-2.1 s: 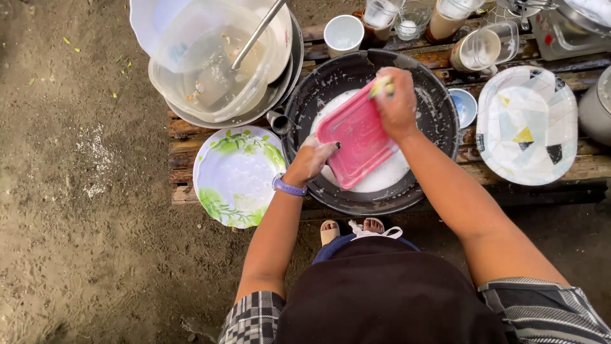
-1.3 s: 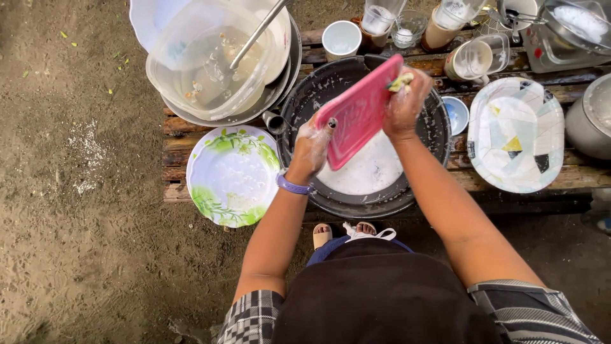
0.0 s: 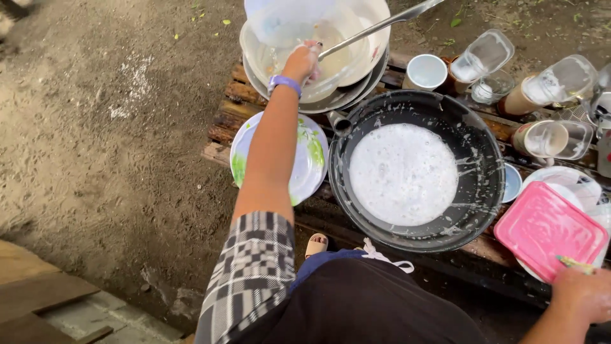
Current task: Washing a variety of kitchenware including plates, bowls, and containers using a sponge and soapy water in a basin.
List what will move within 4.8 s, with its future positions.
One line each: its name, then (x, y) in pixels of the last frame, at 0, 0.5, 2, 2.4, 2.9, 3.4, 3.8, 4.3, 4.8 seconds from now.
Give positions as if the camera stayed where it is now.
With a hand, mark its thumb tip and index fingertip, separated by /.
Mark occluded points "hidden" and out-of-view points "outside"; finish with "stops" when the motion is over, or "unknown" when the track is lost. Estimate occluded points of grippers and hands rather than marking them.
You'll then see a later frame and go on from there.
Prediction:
yellow and green sponge: (576, 264) outside (537, 168) (525, 167) (410, 154) (414, 151) (422, 161) (444, 182) (433, 157)
long metal spatula: (353, 39) (352, 24) (343, 168) (351, 180) (345, 183) (346, 186) (350, 184) (344, 176) (350, 179)
left hand: (319, 47)/(321, 47) (338, 25)/(341, 25) (354, 174)/(370, 171) (391, 186)/(407, 172) (390, 171)/(383, 178) (389, 176)/(387, 174) (389, 175)/(387, 168) (378, 169)/(383, 155) (385, 171)/(382, 165)
right hand: (584, 272)/(592, 279) outside (545, 178)/(539, 174) (543, 173)/(532, 153) (417, 162)/(419, 160) (413, 159)/(418, 158) (420, 173)/(424, 168) (451, 194)/(451, 188) (407, 143)/(417, 132)

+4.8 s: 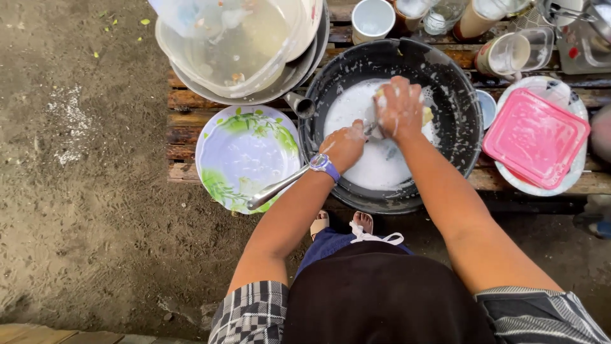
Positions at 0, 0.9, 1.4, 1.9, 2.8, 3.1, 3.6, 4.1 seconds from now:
yellow and green sponge: (406, 107) (402, 81) (414, 107) (411, 100) (369, 104) (406, 84) (467, 69) (397, 65)
long metal spatula: (329, 158) (331, 146) (331, 147) (335, 146) (340, 144) (334, 144) (331, 135) (320, 139)
left hand: (362, 138)/(357, 132) (363, 133)/(357, 130) (361, 137)/(357, 131) (365, 137)/(360, 130) (363, 133)/(360, 126) (365, 138)/(362, 127) (364, 126)/(355, 133) (358, 128)/(352, 129)
right hand: (376, 101)/(383, 85) (387, 83)/(407, 72) (416, 87)/(424, 88) (411, 83)/(415, 72) (364, 112)/(369, 92) (411, 77)/(418, 72) (483, 41)/(471, 41) (378, 77)/(382, 76)

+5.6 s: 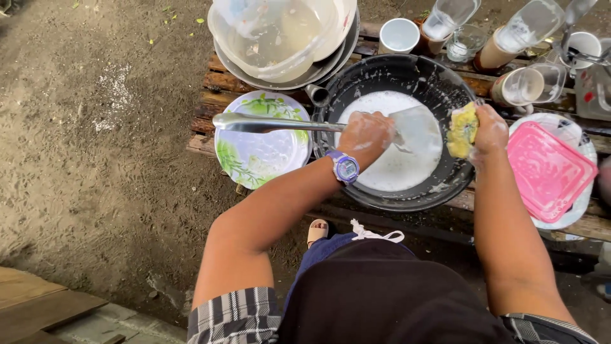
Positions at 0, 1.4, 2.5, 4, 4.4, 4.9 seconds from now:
yellow and green sponge: (463, 130) (497, 52) (462, 130) (475, 161) (477, 165) (579, 263)
long metal spatula: (329, 127) (383, 127) (389, 56) (443, 129) (442, 129) (575, 217)
left hand: (388, 123)/(377, 132) (433, 108)/(421, 111) outside/(371, 2) (430, 116)/(428, 120) (435, 121)/(431, 122) (370, 27)/(354, 9)
right hand: (477, 105)/(472, 108) (491, 40)/(494, 38) (452, 130)/(448, 130) (471, 167)/(469, 150) (466, 164)/(469, 157) (566, 251)/(587, 259)

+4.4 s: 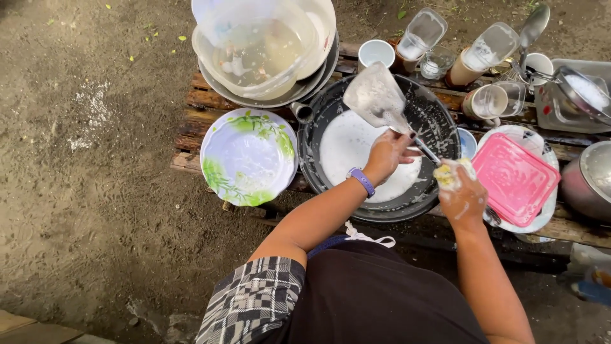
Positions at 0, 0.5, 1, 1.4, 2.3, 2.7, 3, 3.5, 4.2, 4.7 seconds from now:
yellow and green sponge: (452, 174) (549, 261) (541, 216) (483, 142) (431, 89) (420, 146) (403, 142) (380, 158) (349, 179) (474, 139)
long metal spatula: (418, 141) (540, 220) (531, 194) (523, 185) stops
white plate with pink rose print: (313, 31) (313, 31) (318, 17) (319, 13) (374, 37) (397, 147) (372, 142) (360, 147) (364, 145) (389, 138)
left hand: (411, 134)/(408, 135) (348, 48)/(332, 32) (327, 55)/(319, 43) (323, 40)/(326, 39) (352, 17)/(357, 11) (369, 151)/(376, 143) (357, 176)/(358, 176) (348, 177)/(330, 148) (346, 153)/(333, 140) (355, 146)/(349, 134)
right hand: (442, 174)/(444, 167) (537, 251)/(555, 258) (533, 215)/(545, 214) (471, 153)/(484, 136) (428, 76)/(422, 76) (420, 133)/(414, 137) (396, 155)/(397, 137) (342, 143)/(351, 133) (348, 188)/(347, 176) (475, 142)/(489, 128)

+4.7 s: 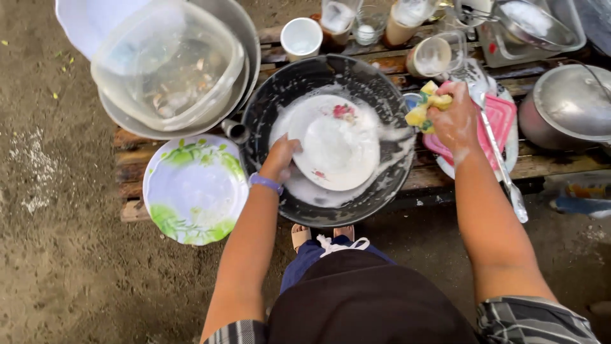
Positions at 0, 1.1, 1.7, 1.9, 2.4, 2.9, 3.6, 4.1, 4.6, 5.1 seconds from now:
yellow and green sponge: (427, 106) (419, 94) (320, 114) (306, 163) (315, 142) (304, 146) (299, 172) (300, 175) (324, 135) (321, 110)
white plate with pink rose print: (333, 142) (316, 146) (332, 146) (312, 139) (306, 144) (300, 135) (307, 147) (319, 141) (325, 139) (322, 135)
left hand: (308, 147)/(299, 132) (302, 172)/(278, 143) (310, 178)/(296, 135) (291, 169)/(272, 128) (296, 176)/(275, 139) (299, 166)/(279, 141) (285, 166)/(269, 147) (298, 178)/(276, 147) (301, 175)/(275, 150) (287, 176)/(291, 166)
right hand: (428, 110)/(439, 90) (417, 100)/(415, 98) (309, 120)/(318, 110) (310, 173)/(312, 161) (341, 129)/(330, 124) (314, 153)/(316, 138) (304, 168)/(304, 167) (315, 170)/(314, 171) (312, 142)/(311, 134) (312, 131)/(318, 97)

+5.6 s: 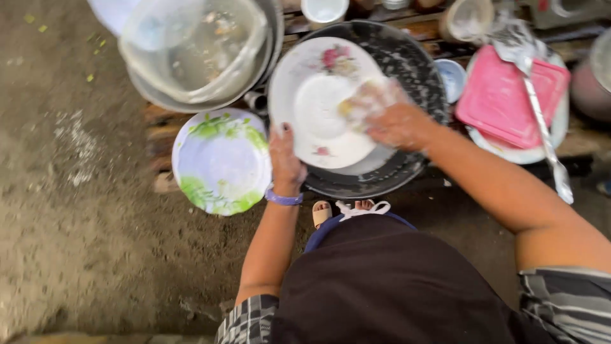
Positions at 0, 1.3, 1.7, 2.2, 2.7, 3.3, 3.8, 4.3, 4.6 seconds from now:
yellow and green sponge: (357, 105) (367, 96) (301, 95) (348, 88) (390, 82) (391, 48) (369, 127) (334, 139) (371, 98)
white plate with pink rose print: (329, 102) (331, 109) (343, 120) (335, 125) (356, 115) (340, 88) (326, 95) (331, 86) (335, 93)
left hand: (290, 119)/(287, 109) (308, 124)/(286, 105) (304, 129)/(296, 115) (303, 127)/(292, 112) (312, 121)/(314, 115) (293, 98)/(301, 103) (297, 99)/(308, 105) (300, 85)/(315, 87) (304, 94)/(305, 84)
right hand: (364, 127)/(354, 125) (370, 110)/(370, 108) (306, 117)/(294, 102) (344, 123)/(339, 119) (399, 90)/(395, 72) (387, 63)/(392, 59) (356, 57)/(354, 54) (305, 99)/(297, 80) (335, 48)/(338, 35)

